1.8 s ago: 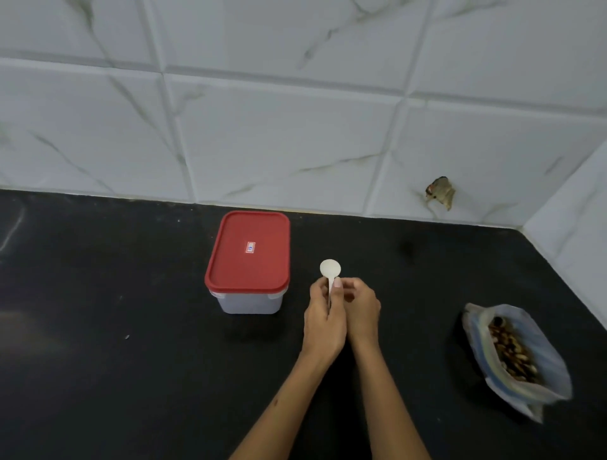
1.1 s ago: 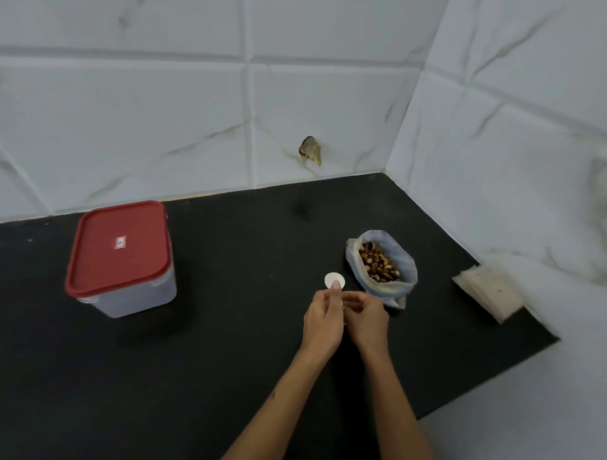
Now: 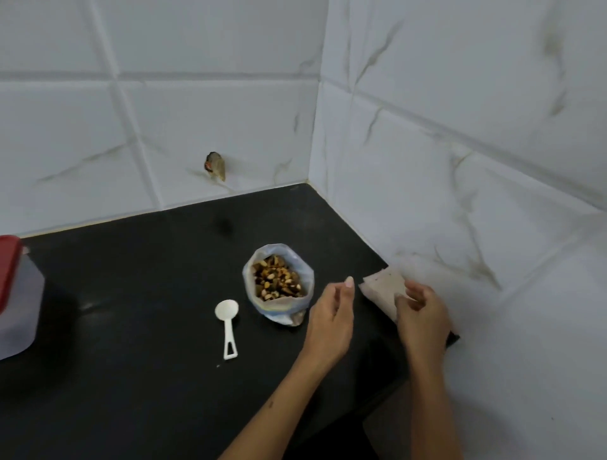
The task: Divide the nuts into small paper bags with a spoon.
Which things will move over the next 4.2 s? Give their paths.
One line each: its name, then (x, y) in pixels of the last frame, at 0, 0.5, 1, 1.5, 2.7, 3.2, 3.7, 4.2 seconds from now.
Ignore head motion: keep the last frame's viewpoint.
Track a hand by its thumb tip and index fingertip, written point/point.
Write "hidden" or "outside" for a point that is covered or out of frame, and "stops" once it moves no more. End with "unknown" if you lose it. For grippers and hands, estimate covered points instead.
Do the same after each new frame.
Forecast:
white plastic measuring spoon: (228, 324) (228, 324) (228, 324) (228, 324) (228, 324) (228, 324) (222, 279) (298, 269)
small translucent paper bag: (387, 288) (394, 292) (375, 264) (208, 262) (169, 295) (151, 316) (185, 293) (238, 274)
left hand: (352, 278)/(360, 295) (379, 276)/(389, 285) (382, 267)/(347, 256) (249, 268)/(210, 237) (186, 302)/(173, 275) (172, 323)/(152, 294) (203, 298)/(182, 277) (257, 276)/(239, 272)
right hand: (401, 295)/(407, 281) (406, 301)/(414, 290) (394, 271)/(394, 261) (226, 274)/(216, 269) (158, 302)/(135, 294) (208, 299)/(214, 307) (220, 290)/(223, 289) (302, 271)/(299, 260)

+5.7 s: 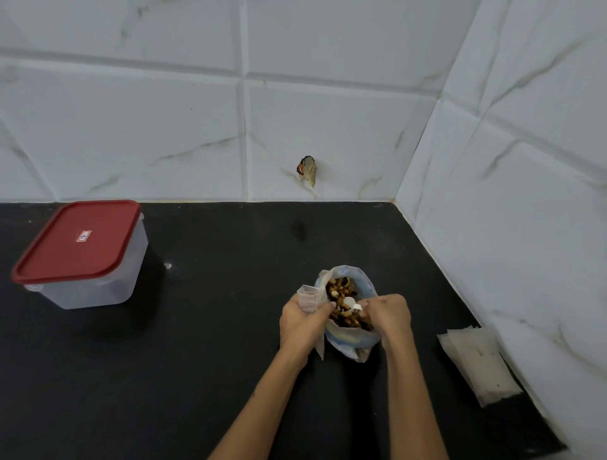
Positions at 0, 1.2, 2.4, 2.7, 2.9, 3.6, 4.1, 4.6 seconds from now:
white plastic measuring spoon: (357, 306) (367, 272) (352, 304) (353, 304) (359, 300) (367, 267) (369, 277) (370, 297)
small translucent paper bag: (311, 305) (338, 279) (311, 298) (314, 297) (313, 298) (338, 281) (339, 283) (310, 295)
left hand: (338, 304)/(326, 300) (354, 285)/(339, 271) (332, 303)/(328, 294) (336, 304)/(335, 296) (335, 304)/(326, 293) (354, 286)/(338, 277) (358, 291)/(339, 280) (330, 299)/(314, 288)
right hand: (363, 307)/(364, 308) (379, 274)/(367, 261) (365, 298)/(363, 303) (360, 302)/(355, 304) (367, 303)/(359, 300) (376, 272)/(364, 260) (373, 281)/(365, 270) (374, 297)/(372, 286)

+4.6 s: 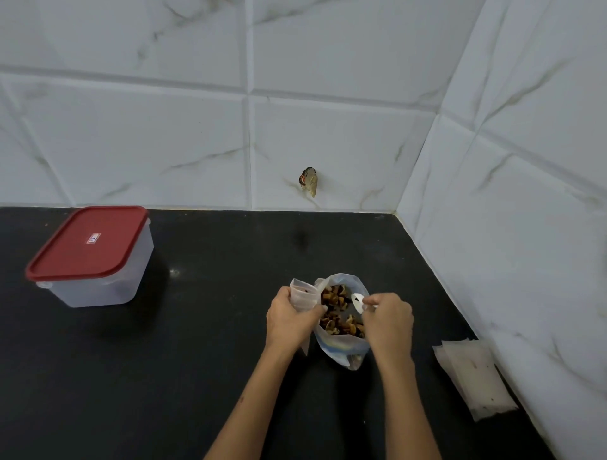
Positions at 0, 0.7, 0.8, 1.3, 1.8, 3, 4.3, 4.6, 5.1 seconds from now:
white plastic measuring spoon: (363, 304) (341, 310) (343, 310) (363, 293) (347, 280) (366, 312) stops
small translucent paper bag: (303, 301) (304, 305) (304, 304) (314, 289) (325, 286) (317, 292) (298, 296) stops
left hand: (323, 305)/(308, 294) (323, 316)/(325, 304) (322, 316)/(325, 303) (325, 301)/(311, 290) (341, 294)/(324, 280) (310, 258)/(319, 276) (294, 272)/(302, 274) stops
right hand: (367, 305)/(366, 294) (352, 310)/(345, 310) (350, 312)/(344, 310) (371, 298)/(364, 288) (354, 286)/(342, 275) (356, 289)/(350, 289) (310, 272)/(308, 275) (315, 274)/(313, 278) (315, 275)/(310, 277)

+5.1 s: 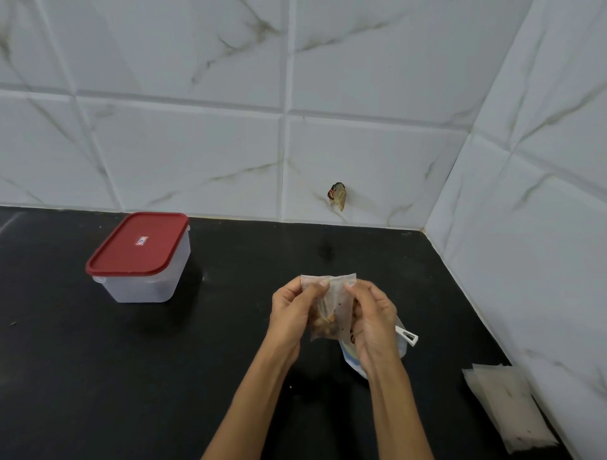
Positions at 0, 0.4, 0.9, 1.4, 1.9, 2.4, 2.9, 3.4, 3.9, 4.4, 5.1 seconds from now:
small translucent paper bag: (329, 307) (329, 309) (296, 307) (247, 287) (237, 265) (238, 259) stops
small translucent paper bag: (512, 407) (512, 407) (512, 407) (512, 407) (512, 407) (512, 407) (512, 407) (512, 407) (512, 407) (502, 403) (438, 317)
left hand: (325, 283)/(333, 286) (325, 285)/(333, 288) (287, 285)/(295, 289) (235, 270)/(240, 272) (224, 252)/(230, 253) (220, 247)/(226, 247) (219, 241)/(223, 243) (283, 228)/(279, 224) (476, 335)/(465, 327) (509, 357)/(506, 376) (485, 332)/(432, 280)
right hand: (344, 286)/(339, 287) (330, 287)/(325, 286) (301, 288)/(299, 288) (262, 272)/(260, 274) (253, 252)/(250, 254) (258, 249)/(255, 249) (260, 244)/(259, 245) (306, 237)/(316, 231) (538, 359)/(532, 348) (531, 409)/(526, 421) (455, 323)/(452, 311)

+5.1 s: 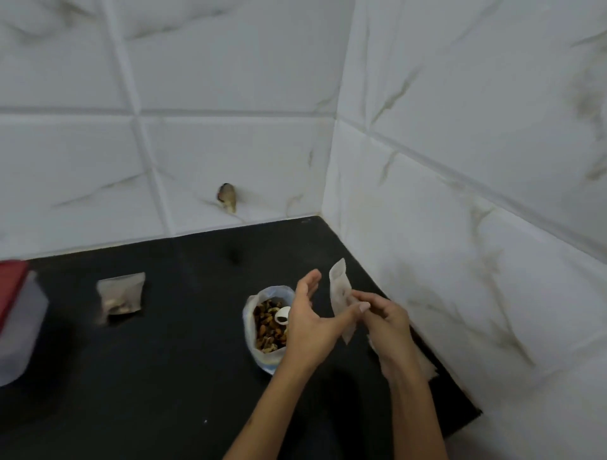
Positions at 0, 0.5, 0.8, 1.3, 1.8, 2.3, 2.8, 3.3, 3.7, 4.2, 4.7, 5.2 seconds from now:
white plastic measuring spoon: (285, 316) (285, 316) (285, 316) (285, 316) (285, 316) (299, 318) (295, 322) (288, 310) (300, 324) (287, 331) (296, 318) (302, 287)
small translucent paper bag: (341, 296) (164, 297) (144, 304) (167, 309) (186, 313) (239, 322) (242, 324) (243, 330) (245, 338) (246, 340) (243, 332) (265, 309)
left hand: (369, 306)/(323, 267) (192, 301)/(159, 275) (164, 313)/(127, 281) (179, 319)/(151, 289) (199, 316)/(180, 299) (254, 328)/(228, 314) (262, 331)/(234, 319) (260, 333)/(240, 320) (264, 330)/(252, 328) (262, 337)/(257, 330) (262, 330)/(245, 323) (270, 307)/(254, 297)
right hand: (350, 302)/(345, 292) (199, 289)/(192, 284) (140, 300)/(142, 295) (142, 320)/(143, 296) (160, 317)/(152, 307) (317, 331)/(326, 324) (305, 330)/(308, 323) (286, 307)/(282, 299) (300, 323)/(297, 315) (293, 324)/(284, 326) (306, 321)/(303, 316) (316, 289)/(312, 281)

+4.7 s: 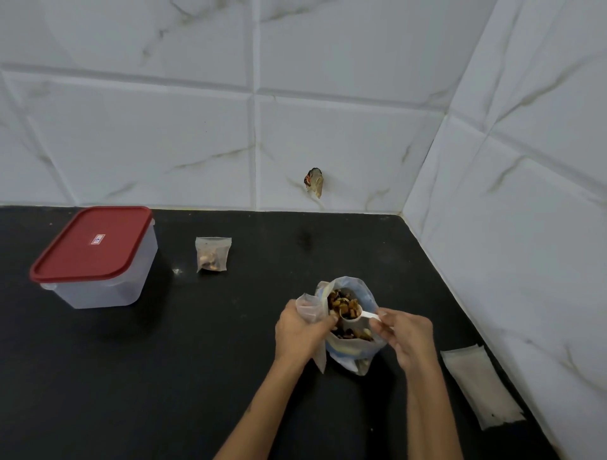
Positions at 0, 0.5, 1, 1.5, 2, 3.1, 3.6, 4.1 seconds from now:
white plastic measuring spoon: (365, 314) (385, 285) (361, 288) (373, 289) (360, 306) (368, 300) (349, 285) (360, 275)
small translucent paper bag: (311, 314) (338, 297) (338, 294) (317, 286) (307, 312) (315, 298) (326, 291) (327, 290)
left hand: (334, 316)/(317, 305) (349, 296)/(334, 283) (359, 298)/(336, 279) (340, 292)/(320, 277) (328, 306)/(313, 300) (333, 303)/(315, 292) (346, 296)/(327, 277) (344, 295)/(328, 279)
right hand: (377, 319)/(375, 314) (402, 289)/(398, 280) (368, 295)/(358, 283) (379, 295)/(375, 277) (364, 309)/(361, 298) (379, 307)/(378, 299) (362, 291)/(349, 280) (375, 278)/(365, 269)

